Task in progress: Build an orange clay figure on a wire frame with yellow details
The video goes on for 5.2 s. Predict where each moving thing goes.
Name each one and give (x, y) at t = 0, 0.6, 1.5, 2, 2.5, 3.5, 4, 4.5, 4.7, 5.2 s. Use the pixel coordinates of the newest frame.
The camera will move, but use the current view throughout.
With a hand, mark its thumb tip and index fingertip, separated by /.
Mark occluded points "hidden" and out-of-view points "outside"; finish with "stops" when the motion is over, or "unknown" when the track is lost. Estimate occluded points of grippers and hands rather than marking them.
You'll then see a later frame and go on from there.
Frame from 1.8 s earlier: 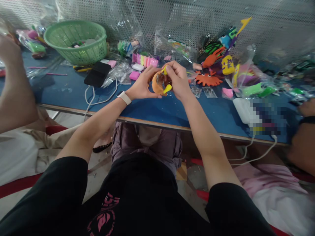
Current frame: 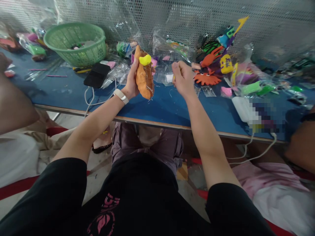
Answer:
orange clay figure on wire frame: (144, 75) (143, 75) (146, 78) (147, 78) (149, 78) (147, 77) (146, 77) (150, 76) (152, 76) (156, 73)
left hand: (132, 56)/(156, 63) (136, 58)/(157, 67) (139, 59)/(157, 73) (145, 60)/(155, 72) (153, 68)/(153, 78) unknown

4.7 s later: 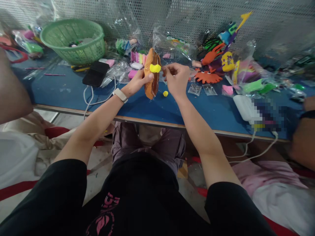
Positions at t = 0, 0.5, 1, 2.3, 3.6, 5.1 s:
orange clay figure on wire frame: (152, 74) (157, 71) (156, 67) (150, 69) (149, 68) (150, 65)
left hand: (154, 73)/(156, 74) (156, 77)/(150, 74) (155, 72)/(154, 68) (145, 62)/(141, 69) (143, 61)/(142, 68) (137, 65)/(144, 59)
right hand: (160, 62)/(161, 74) (164, 62)/(164, 73) (163, 66)/(161, 70) (156, 77)/(154, 75) (154, 81)/(150, 82) (152, 67)/(154, 82)

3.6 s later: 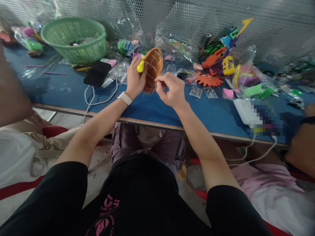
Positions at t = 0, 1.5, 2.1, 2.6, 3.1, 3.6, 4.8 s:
left hand: (146, 62)/(144, 69) (140, 66)/(147, 60) (147, 60)/(141, 65) (149, 68)/(144, 69) (148, 67)/(145, 68) (145, 68)/(146, 66) (151, 64)/(143, 69)
right hand: (156, 82)/(153, 83) (155, 69)/(156, 83) (158, 81)/(153, 79) (154, 81)/(154, 84) (153, 77)/(155, 85) (154, 74)/(153, 83) (157, 78)/(157, 84)

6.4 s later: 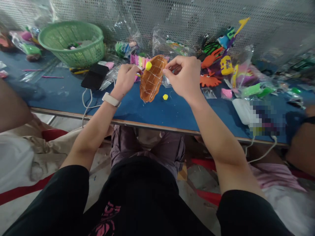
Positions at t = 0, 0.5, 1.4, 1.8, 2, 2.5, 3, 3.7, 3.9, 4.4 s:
orange clay figure on wire frame: (153, 79) (160, 82) (173, 81) (176, 78) (175, 80) (181, 75) (179, 84) (170, 93) (170, 95) (167, 95)
small yellow clay scrap: (138, 75) (139, 79) (140, 79) (139, 86) (138, 89) (153, 86) (161, 94) hidden hidden hidden
left hand: (138, 68)/(141, 77) (145, 81)/(148, 83) (147, 78)/(144, 84) unknown
right hand: (156, 67)/(165, 72) (160, 70)/(168, 76) (177, 68)/(182, 74) (186, 69)/(187, 70) (185, 71)/(186, 71) (193, 64)/(195, 64) (191, 76)/(191, 75) (169, 80)/(168, 79) (168, 78)/(169, 81) (162, 79)/(168, 80)

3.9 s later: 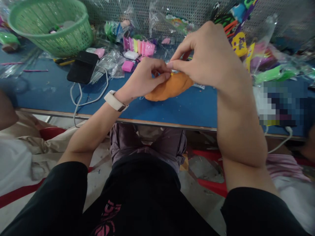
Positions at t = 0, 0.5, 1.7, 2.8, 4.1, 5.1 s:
orange clay figure on wire frame: (170, 86) (166, 86) (188, 104) (167, 62) (167, 53) (161, 44)
small yellow clay lump: (166, 88) (166, 88) (166, 88) (166, 88) hidden (168, 75)
small yellow clay scrap: hidden hidden hidden (162, 81) hidden (160, 73)
left hand: (169, 76)/(169, 79) (178, 72)/(169, 76) (196, 71)/(176, 85) (154, 43)/(152, 47) (151, 35)/(150, 39) (131, 27)/(132, 30)
right hand: (168, 65)/(168, 68) (160, 66)/(167, 67) (168, 127)/(169, 108) (169, 77)/(171, 56) (205, 42)/(196, 43) (155, 71)/(155, 78)

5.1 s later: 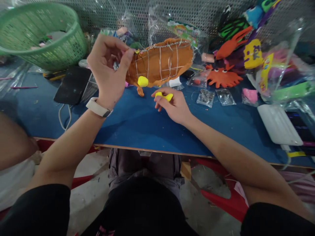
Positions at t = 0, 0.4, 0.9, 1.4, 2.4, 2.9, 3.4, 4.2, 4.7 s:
orange clay figure on wire frame: (160, 64) (146, 71) (153, 84) (156, 88) (163, 69) (158, 69) (159, 73) (165, 71) (156, 64)
small yellow clay scrap: (159, 94) (167, 95) stops
left hand: (122, 47)/(124, 48) (124, 65)/(126, 56) (143, 71)/(146, 73) (145, 69)/(148, 77) (159, 70)/(156, 79) (159, 73)/(153, 80) (161, 72)/(155, 78) (161, 76)/(156, 80) (152, 73)/(155, 77)
right hand: (153, 95)/(154, 99) (169, 93)/(172, 87) (177, 75)/(168, 74) (163, 92)/(157, 77) (172, 85)/(166, 63) (172, 89)/(176, 58) (172, 88)/(172, 69) (178, 85)/(175, 75) (181, 89)/(183, 92)

